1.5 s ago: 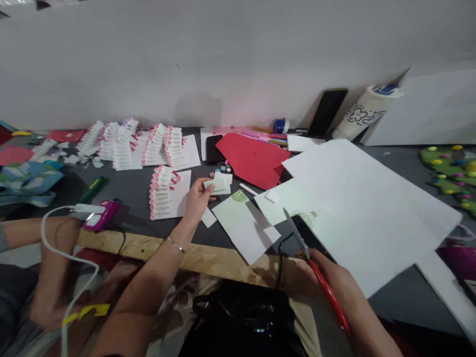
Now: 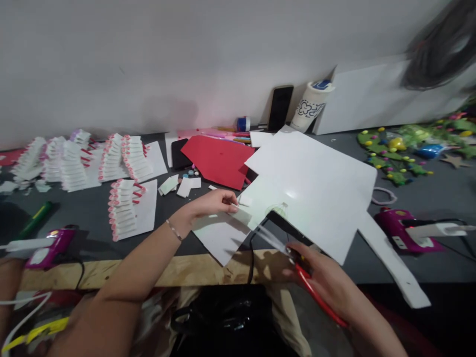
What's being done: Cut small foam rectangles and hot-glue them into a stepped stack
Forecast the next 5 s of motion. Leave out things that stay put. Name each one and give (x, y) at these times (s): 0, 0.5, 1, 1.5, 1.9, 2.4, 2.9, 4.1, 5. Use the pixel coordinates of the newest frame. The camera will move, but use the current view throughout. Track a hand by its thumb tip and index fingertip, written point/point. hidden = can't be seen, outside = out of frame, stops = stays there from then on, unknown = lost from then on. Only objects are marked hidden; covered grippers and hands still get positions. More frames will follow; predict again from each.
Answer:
scissors with red and yellow handles: (294, 260) (250, 213) (312, 237) (268, 220) (270, 217) (275, 209) (274, 210) (276, 213) (289, 235)
large glossy white sheet with green balloon print: (309, 190) (304, 193) (245, 166) (264, 135) (285, 102) (296, 114) (288, 117) (279, 115) (271, 134)
small pale green template rectangle: (241, 208) (233, 215) (224, 222) (231, 236) (230, 228) (233, 216) (233, 218) (233, 221) (205, 212)
left hand: (240, 213)/(237, 210) (242, 234)/(244, 233) (218, 223)/(215, 220) (227, 236)/(225, 233) (227, 229)/(219, 209) (228, 221)/(225, 207) (223, 221)/(222, 205) (233, 222)/(232, 217) (204, 213)/(204, 210)
right hand: (285, 266)/(280, 250) (250, 218)/(247, 208) (293, 234)/(301, 224) (245, 219)/(258, 212) (246, 220)/(259, 213) (247, 212)/(264, 199) (245, 214)/(260, 199) (246, 215)/(256, 211) (288, 251)/(275, 230)

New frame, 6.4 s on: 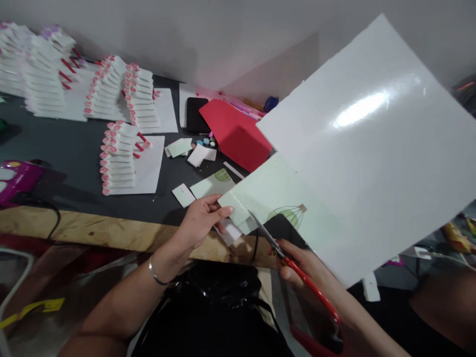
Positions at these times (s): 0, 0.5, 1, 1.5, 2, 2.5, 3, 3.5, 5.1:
scissors with red and yellow handles: (284, 259) (285, 262) (284, 262) (282, 261) (278, 264) (274, 258) (272, 256) (273, 254) (266, 244)
large glossy white sheet with green balloon print: (361, 159) (363, 162) (362, 174) (365, 191) (369, 187) (376, 190) (373, 181) (382, 178) (315, 194)
small pale green template rectangle: (234, 208) (238, 210) (240, 209) (243, 213) (241, 214) stops
left hand: (237, 210)/(232, 207) (241, 213)/(237, 208) (243, 212)/(240, 204) (249, 216)/(245, 208) (247, 216)/(244, 210) (247, 220)/(246, 213) (247, 218)/(246, 210) (248, 218)/(247, 211) (246, 220)/(242, 214)
right hand: (283, 274)/(273, 263) (280, 281)/(268, 257) (291, 284)/(261, 251) (284, 279)/(260, 250) (270, 280)/(260, 256) (267, 276)/(258, 251) (265, 274)/(255, 248) (266, 273)/(254, 246) (256, 250)/(249, 246)

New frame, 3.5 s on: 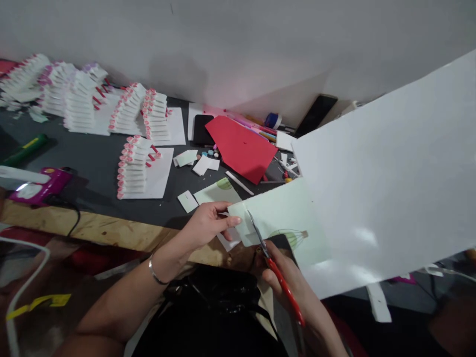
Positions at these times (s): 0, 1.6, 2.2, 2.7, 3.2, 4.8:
scissors with red and yellow handles: (269, 259) (264, 250) (268, 234) (275, 219) (264, 253) (261, 250)
large glossy white sheet with green balloon print: (379, 188) (316, 203) (320, 211) stops
small pale green template rectangle: (239, 218) (238, 220) (235, 212) (238, 215) (223, 209) (207, 195)
small pale green cut rectangle: hidden (247, 237) (246, 226) (254, 218) (231, 207) (212, 194)
left hand: (244, 222)/(245, 216) (243, 224)/(242, 220) (237, 215)/(235, 212) (243, 220)/(233, 216) (227, 215)/(214, 213) (208, 197)/(204, 191)
right hand: (261, 275)/(252, 251) (252, 253)/(248, 251) (260, 240)/(256, 240) (250, 219)/(259, 210) (256, 269)/(249, 247) (253, 254)/(247, 257)

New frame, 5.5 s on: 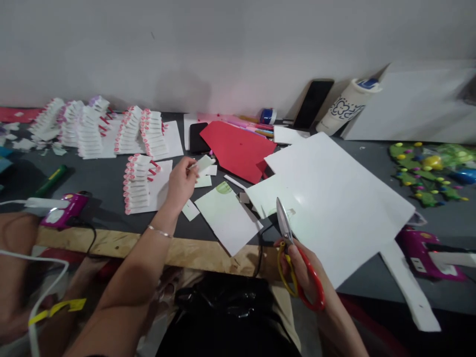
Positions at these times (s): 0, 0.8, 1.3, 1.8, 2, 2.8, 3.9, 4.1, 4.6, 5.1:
scissors with red and yellow handles: (290, 246) (307, 245) (318, 252) (314, 251) (312, 251) (314, 250) (295, 231) (289, 228) (300, 231) (316, 235)
large glossy white sheet with green balloon print: (332, 205) (332, 205) (329, 181) (364, 145) (362, 142) (374, 136) (290, 98) (330, 99) (379, 110) (396, 131)
small pale green template rectangle: (203, 164) (266, 206) (268, 225) (253, 228) (252, 229) (261, 225) (221, 187) (231, 198) (254, 213) (257, 214)
left hand: (198, 169)/(199, 167) (263, 201)/(258, 197) (262, 223)/(254, 216) (248, 224)/(242, 207) (246, 224)/(243, 207) (254, 223)/(249, 218) (218, 189)/(208, 187) (227, 199)/(220, 193) (246, 212)/(242, 205) (250, 215)/(249, 200)

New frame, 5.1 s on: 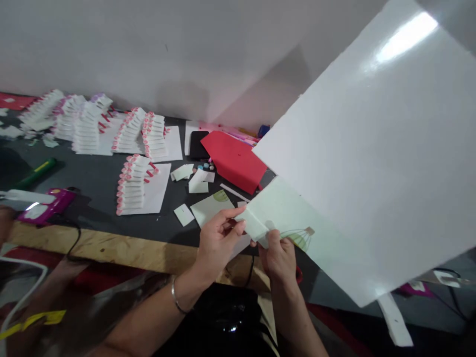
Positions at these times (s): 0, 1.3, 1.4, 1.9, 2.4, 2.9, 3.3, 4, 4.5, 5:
scissors with red and yellow handles: (299, 274) (299, 274) (299, 274) (299, 274) (299, 274) (299, 274) (299, 274) (277, 238) (296, 272) (269, 290)
large glossy white sheet with green balloon print: (376, 159) (354, 148) (356, 145) (374, 150) (333, 155) (344, 155) (423, 163) (324, 156) (344, 115) (325, 184)
small pale green template rectangle: (253, 223) (252, 225) (251, 227) (254, 225) (262, 222) (262, 218) (256, 211) (232, 191) (222, 176) (193, 225)
left hand: (248, 223)/(247, 209) (244, 236)/(252, 211) (245, 238)/(252, 213) (248, 233)/(250, 212) (255, 236)/(260, 208) (259, 231)/(253, 208) (256, 214)/(253, 210) (234, 192)/(226, 194) (225, 177)/(216, 179) (194, 230)/(193, 220)
right hand: (264, 226)/(255, 241) (258, 230)/(260, 242) (255, 232)/(258, 244) (256, 237)/(259, 244) (266, 229)/(271, 235) (267, 225)/(272, 230) (260, 227)/(258, 232) (283, 253)/(282, 241) (300, 314)/(282, 270) unknown

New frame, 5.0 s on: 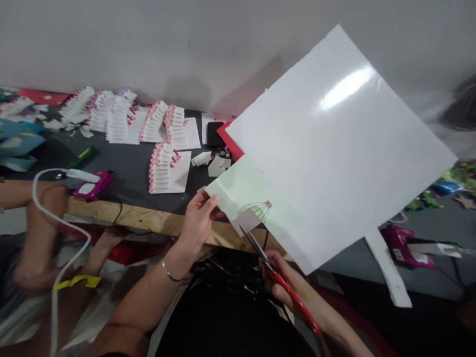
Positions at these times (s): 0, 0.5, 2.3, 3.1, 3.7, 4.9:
scissors with red and yellow handles: (282, 249) (254, 263) (296, 264) (282, 252) (272, 246) (273, 251)
large glossy white sheet with green balloon print: (335, 154) (288, 180) (323, 185) (341, 188) (335, 196) (342, 205)
small pale green template rectangle: (219, 194) (216, 220) (240, 186) (253, 195) (248, 195) (249, 197)
left hand: (222, 197)/(217, 192) (215, 219)/(214, 219) (244, 186)/(239, 185) (255, 197)/(253, 196) (252, 197)/(249, 195) (254, 197)/(248, 195)

